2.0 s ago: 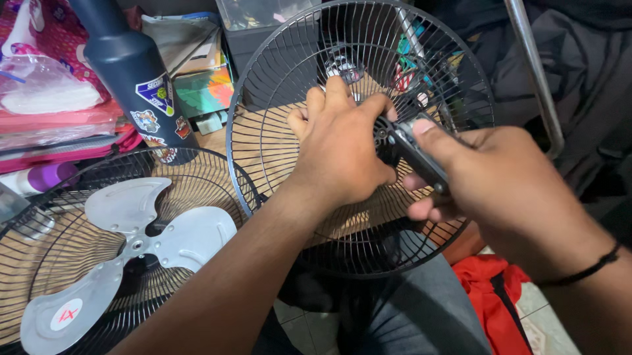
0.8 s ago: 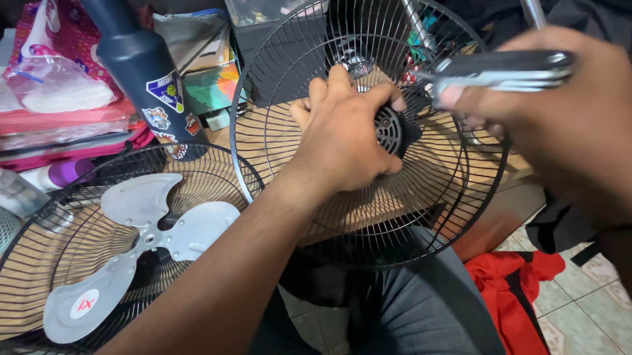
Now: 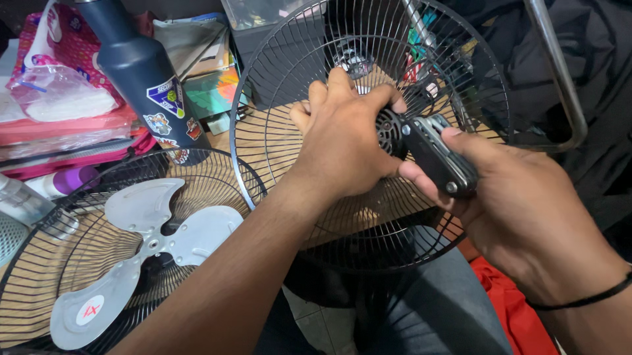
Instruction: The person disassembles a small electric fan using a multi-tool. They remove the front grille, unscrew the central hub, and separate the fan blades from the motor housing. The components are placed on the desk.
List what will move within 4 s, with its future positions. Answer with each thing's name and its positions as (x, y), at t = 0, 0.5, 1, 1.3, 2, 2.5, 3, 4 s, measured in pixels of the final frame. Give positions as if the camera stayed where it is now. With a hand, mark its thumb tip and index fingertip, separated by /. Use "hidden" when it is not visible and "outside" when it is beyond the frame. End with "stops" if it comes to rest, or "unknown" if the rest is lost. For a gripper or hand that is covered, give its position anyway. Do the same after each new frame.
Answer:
black folding multi-tool: (439, 155) (443, 153) (428, 130) (438, 94) (448, 96) (435, 90) (445, 102) (530, 55)
left hand: (411, 177)/(399, 110) (402, 172)/(402, 110) (392, 177)/(399, 106) (394, 173)/(395, 103) (393, 171)/(396, 106) (395, 173)/(402, 104) (393, 174)/(391, 97) (400, 168)/(399, 105)
right hand: (460, 139)/(437, 154) (460, 134)/(434, 151) (429, 116)/(446, 119) (431, 123)/(424, 81) (421, 125)/(426, 75) (424, 140)/(413, 65) (416, 110)/(407, 97) (515, 70)/(513, 31)

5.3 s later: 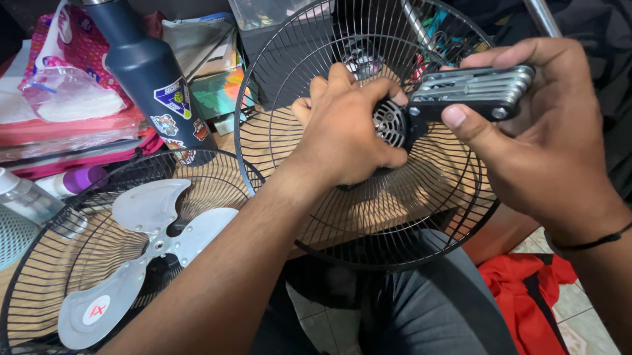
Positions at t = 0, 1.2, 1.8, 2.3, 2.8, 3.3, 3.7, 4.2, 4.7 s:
black folding multi-tool: (470, 94) (445, 78) (443, 57) (466, 64) (448, 68) (427, 87) (419, 91) (417, 60) (396, 88)
fan body with motor, rear grille and metal stand: (377, 126) (375, 128) (378, 128) (380, 126) (374, 124) (345, 117) (342, 118) (332, 103) (327, 93)
left hand: (399, 167)/(402, 103) (397, 167)/(395, 92) (402, 168)/(396, 95) (402, 166)/(406, 101) (393, 162)/(399, 104) (359, 149)/(365, 93) (364, 156)/(356, 86) (238, 159)/(196, 134) (231, 112)/(238, 123)
right hand: (451, 111)/(502, 55) (415, 90)/(434, 63) (435, 74)/(435, 12) (421, 84)/(454, 35) (420, 82)/(452, 40) (397, 98)/(428, 65) (395, 93)/(428, 68) (397, 61)/(429, 41) (393, 96)/(405, 59)

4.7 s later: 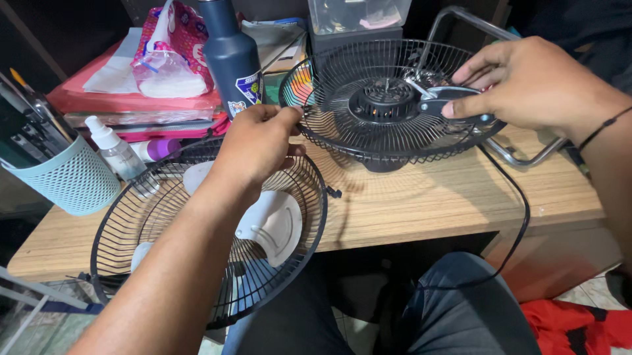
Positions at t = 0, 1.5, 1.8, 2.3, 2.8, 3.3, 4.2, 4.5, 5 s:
black folding multi-tool: (454, 104) hidden hidden (589, 63) outside outside (375, 159) (375, 154) (368, 157)
fan body with motor, rear grille and metal stand: (385, 102) hidden (477, 36) (462, 59) (512, 37) (540, 2) (288, 162) (290, 157) (291, 155)
black wire front grille: (209, 233) (307, 237) (397, 214) (468, 179) (485, 153) (529, 151) (472, 152) stops
silver three-blade fan propeller: (227, 225) (303, 221) (384, 201) (457, 167) (486, 153) (543, 143) (480, 143) stops
left hand: (296, 108)/(299, 119) (228, 282)/(205, 270) (307, 234)/(286, 219) (377, 183)/(362, 170) (409, 150)/(416, 148) (419, 132)/(427, 138) (159, 165)/(202, 169) (174, 184)/(188, 176) (289, 183)/(222, 89)

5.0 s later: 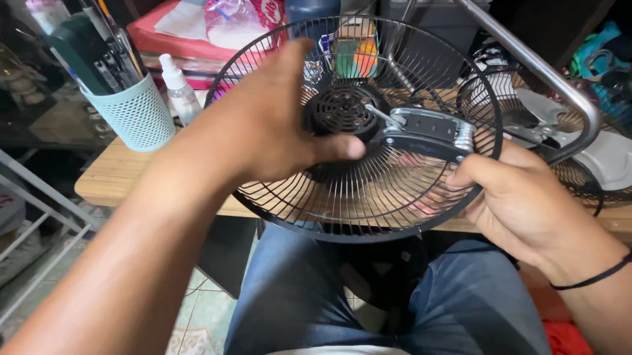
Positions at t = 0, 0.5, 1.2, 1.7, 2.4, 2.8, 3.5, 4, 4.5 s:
black folding multi-tool: (429, 133) (427, 136) (429, 141) (480, 79) (437, 51) (423, 49) (412, 48) (386, 55) (383, 55)
left hand: (347, 146)/(296, 39) (366, 163)/(320, 63) (373, 163)/(333, 66) (369, 164)/(346, 83) (367, 165)/(352, 92) (366, 165)/(351, 91) (366, 165)/(353, 89) (384, 149)/(349, 85) (388, 126)/(358, 80)
right hand: (453, 173)/(433, 152) (446, 173)/(454, 131) (420, 180)/(430, 112) (456, 90)/(464, 70) (432, 2)/(477, 59) (417, 7)/(462, 33) (393, 8)/outside (364, 29)/(430, 31) (347, 52)/(388, 21)

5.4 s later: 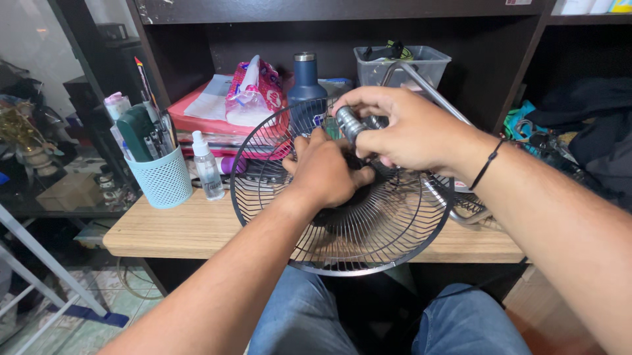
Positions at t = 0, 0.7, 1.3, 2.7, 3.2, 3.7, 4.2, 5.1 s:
black folding multi-tool: (355, 128) (377, 118) (373, 124) (397, 113) (430, 128) (434, 128) (425, 131) (338, 132)
left hand: (373, 180)/(355, 152) (373, 180)/(356, 156) (380, 180)/(355, 155) (377, 187)/(361, 160) (374, 170)/(355, 148) (373, 170)/(356, 151) (366, 147)/(359, 143) (257, 131)/(262, 118)
right hand: (362, 148)/(332, 113) (355, 119)/(354, 116) (373, 138)/(368, 94) (391, 123)/(398, 70) (432, 107)/(446, 92) (436, 105)/(443, 94) (428, 104)/(424, 97) (295, 137)/(289, 123)

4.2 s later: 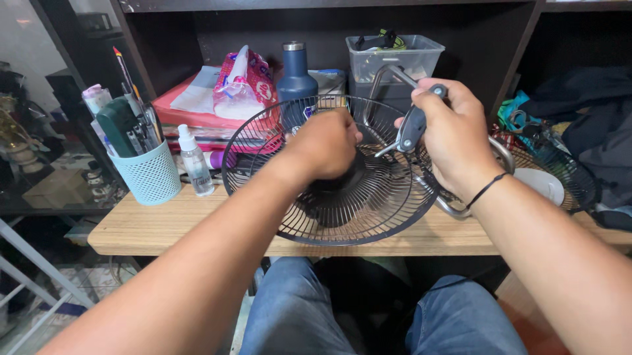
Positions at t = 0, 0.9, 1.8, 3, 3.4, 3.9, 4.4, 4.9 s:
black folding multi-tool: (418, 120) (325, 122) (208, 257) (298, 306) (527, 245) (333, 100) (310, 131) (311, 133)
fan body with motor, rear grille and metal stand: (333, 168) (333, 168) (333, 168) (333, 168) (333, 168) (326, 175) stops
small dark screw: hidden (254, 113) (171, 243) hidden hidden hidden (179, 229) (179, 229)
left hand: (357, 138)/(350, 133) (242, 121)/(247, 107) (172, 238)/(170, 235) (160, 209)/(140, 211) (268, 149)/(262, 132) (302, 207)/(264, 133) (304, 208)/(266, 132) (306, 209)/(270, 131)
right hand: (421, 92)/(416, 85) (280, 127)/(275, 112) (179, 255)/(193, 229) (297, 325)/(268, 291) (472, 232)/(486, 215) (318, 94)/(338, 73) (289, 129)/(309, 93) (291, 127)/(312, 99)

